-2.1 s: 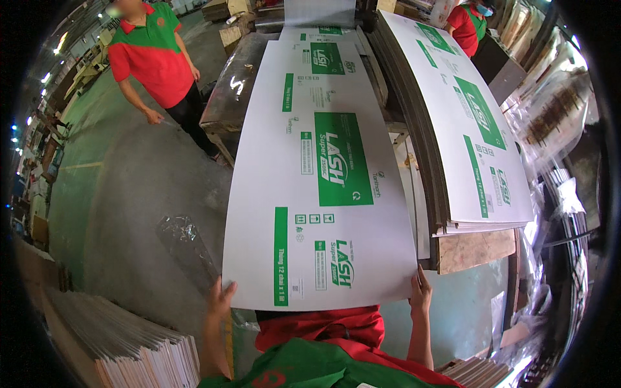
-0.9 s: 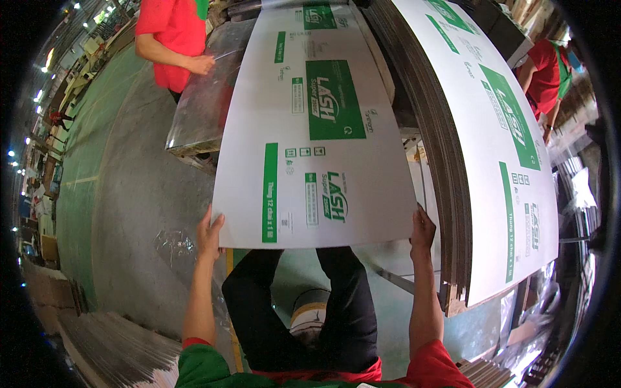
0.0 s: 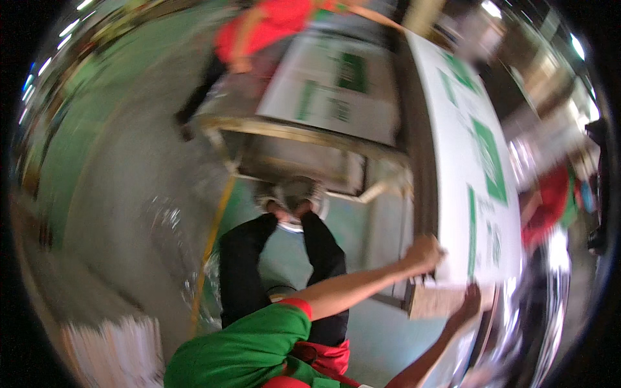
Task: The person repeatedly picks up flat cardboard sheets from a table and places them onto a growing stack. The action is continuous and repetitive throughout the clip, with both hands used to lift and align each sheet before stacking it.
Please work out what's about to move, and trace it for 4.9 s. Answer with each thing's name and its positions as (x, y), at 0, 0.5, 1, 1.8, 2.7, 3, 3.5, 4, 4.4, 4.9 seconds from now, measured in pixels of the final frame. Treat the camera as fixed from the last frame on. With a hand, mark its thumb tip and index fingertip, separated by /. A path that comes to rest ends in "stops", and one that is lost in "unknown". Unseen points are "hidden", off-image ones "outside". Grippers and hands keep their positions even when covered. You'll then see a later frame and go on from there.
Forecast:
white cardboard sheet with green print: (469, 160) (468, 156) (473, 147) (316, 190) (335, 102) (349, 92) (339, 43) stops
white cardboard sheet with green print: hidden hidden hidden (468, 159) (468, 159) (468, 159) (473, 156) (374, 169) (300, 178) (308, 185)
left hand: (449, 251)/(435, 258) (428, 220)/(410, 213) (387, 198)/(386, 192) (206, 280)/(204, 275) (247, 156)/(242, 161) (288, 152)/(279, 138) (403, 178)/(406, 206) (213, 255)/(221, 247) (191, 278)/(193, 264) (197, 290)/(192, 270)
right hand: (470, 293)/(474, 283) (432, 242)/(446, 231) (529, 304)/(527, 296) (385, 328)/(390, 315) (394, 206)/(398, 200) (347, 231)/(359, 213) (437, 220)/(440, 221) (434, 323)/(436, 325) (388, 308)/(389, 303) (387, 323)/(394, 312)

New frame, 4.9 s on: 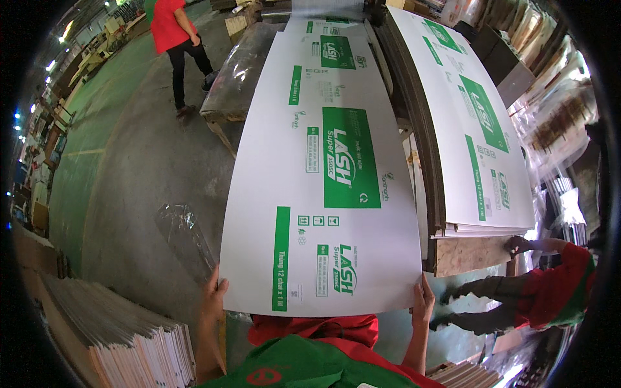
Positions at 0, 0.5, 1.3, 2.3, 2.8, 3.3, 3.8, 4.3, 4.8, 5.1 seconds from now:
white cardboard sheet with green print: (322, 160) (331, 124) (342, 76) (307, 46) (307, 46) (307, 46) (307, 46) hidden hidden hidden
white cardboard sheet with green print: (468, 116) (468, 116) (468, 116) (403, 131) (307, 132) (321, 162) (324, 141) (330, 83) (335, 73) (342, 21)
left hand: (228, 280)/(219, 262) (232, 231)/(223, 215) (249, 136)/(248, 139) (288, 205)/(290, 202) (195, 260)/(194, 239) (221, 280)/(216, 259) (225, 264)/(215, 248) (247, 167)/(240, 157) (256, 124)/(239, 118) (402, 183)/(399, 187)
right hand: (416, 286)/(421, 275) (413, 249)/(415, 243) (386, 171)/(398, 164) (407, 271)/(428, 251) (424, 265)/(424, 268) (413, 284)/(418, 272) (413, 275)/(416, 267) (406, 182)/(407, 180) (369, 148)/(377, 132) (458, 164)/(466, 149)

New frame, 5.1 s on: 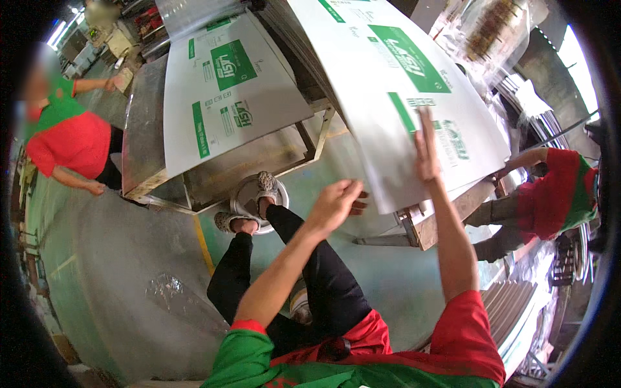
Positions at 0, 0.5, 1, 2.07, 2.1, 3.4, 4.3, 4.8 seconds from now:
white cardboard sheet with green print: (393, 68) (364, 69) (280, 153) (243, 190) (235, 176) (78, 64) stops
white cardboard sheet with green print: hidden (406, 58) (406, 58) (406, 58) (406, 58) (406, 58) (325, 102) (235, 197)
left hand: (351, 187)/(351, 189) (247, 216)/(258, 211) (224, 344)/(229, 337) (220, 330)/(222, 326) (214, 320)/(216, 316) (338, 167)/(339, 174) (217, 289)/(226, 282) (221, 347)/(210, 331)
right hand: (414, 131)/(416, 108) (499, 199)/(507, 197) (469, 261)/(469, 244) (415, 249)/(414, 235) (409, 239)/(408, 226) (402, 185)/(416, 156) (492, 216)/(482, 208) (409, 260)/(411, 244)

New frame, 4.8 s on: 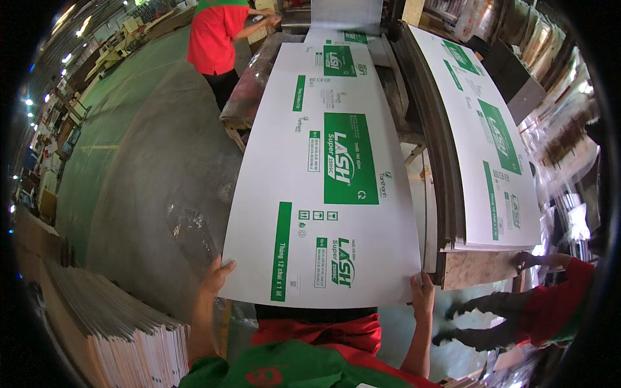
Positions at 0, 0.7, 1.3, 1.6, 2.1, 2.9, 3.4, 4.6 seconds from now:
white cardboard sheet with green print: (325, 160) (340, 142) (339, 93) (347, 79) (362, 72) (362, 72) hidden hidden
white cardboard sheet with green print: (485, 138) (485, 138) (485, 138) (485, 138) (481, 140) (468, 125) (343, 139) (344, 105)
left hand: (233, 263)/(231, 249) (234, 253)/(234, 251) (255, 173)/(253, 177) (262, 138)/(263, 144) (428, 204)/(428, 215) (424, 141)/(413, 152) (237, 252)/(244, 258) (259, 175)/(251, 168)
right hand: (414, 277)/(421, 268) (415, 273)/(413, 280) (414, 196)/(413, 201) (403, 158)/(408, 161) (481, 186)/(483, 177) (526, 220)/(524, 220) (457, 280)/(461, 270) (420, 209)/(421, 203)

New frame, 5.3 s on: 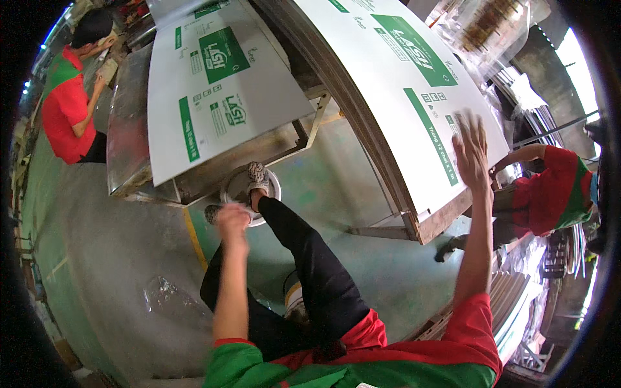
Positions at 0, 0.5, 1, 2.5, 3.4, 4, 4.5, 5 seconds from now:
white cardboard sheet with green print: (400, 60) (385, 61) (249, 170) (167, 95) (164, 64) stops
white cardboard sheet with green print: hidden hidden (397, 56) (397, 56) (397, 56) (386, 112) (250, 364) (238, 305)
left hand: (231, 206)/(235, 203) (348, 154)/(344, 176) (209, 339)/(212, 327) (170, 239)/(161, 233) (240, 199)/(233, 193) (344, 174)/(337, 196) (212, 319)/(218, 312) (228, 337)/(227, 331)
right hand: (426, 141)/(438, 111) (470, 146)/(469, 139) (462, 231)/(458, 219) (355, 172)/(352, 164) (356, 185)/(355, 164) (448, 163)/(455, 154) (434, 242)/(435, 231) (391, 273)/(390, 258)

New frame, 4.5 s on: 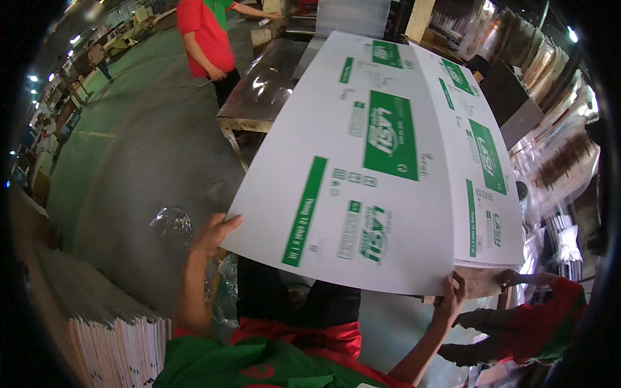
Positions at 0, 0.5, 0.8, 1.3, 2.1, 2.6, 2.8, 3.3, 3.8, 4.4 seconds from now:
white cardboard sheet with green print: (367, 134) (323, 173) (334, 172) (346, 123) (365, 92) (373, 98) stops
white cardboard sheet with green print: (474, 157) (474, 157) (474, 157) (474, 157) (474, 157) (463, 165) (457, 161) (399, 163) (315, 188) (319, 192)
left hand: (244, 218)/(246, 224) (221, 262)/(221, 262) (220, 275)/(219, 272) (240, 220)/(236, 222) (260, 137)/(263, 146) (412, 232)/(408, 236) (404, 210)/(396, 218) (259, 255)/(263, 261) (208, 294)/(200, 270) (206, 300)/(199, 277)
right hand: (450, 277)/(453, 272) (395, 303)/(400, 293) (399, 316)/(403, 306) (404, 261)/(408, 254) (392, 179)/(399, 176) (436, 225)/(448, 213) (442, 214)/(448, 204) (461, 310)/(458, 305) (392, 321)/(400, 308) (392, 335)/(398, 326)

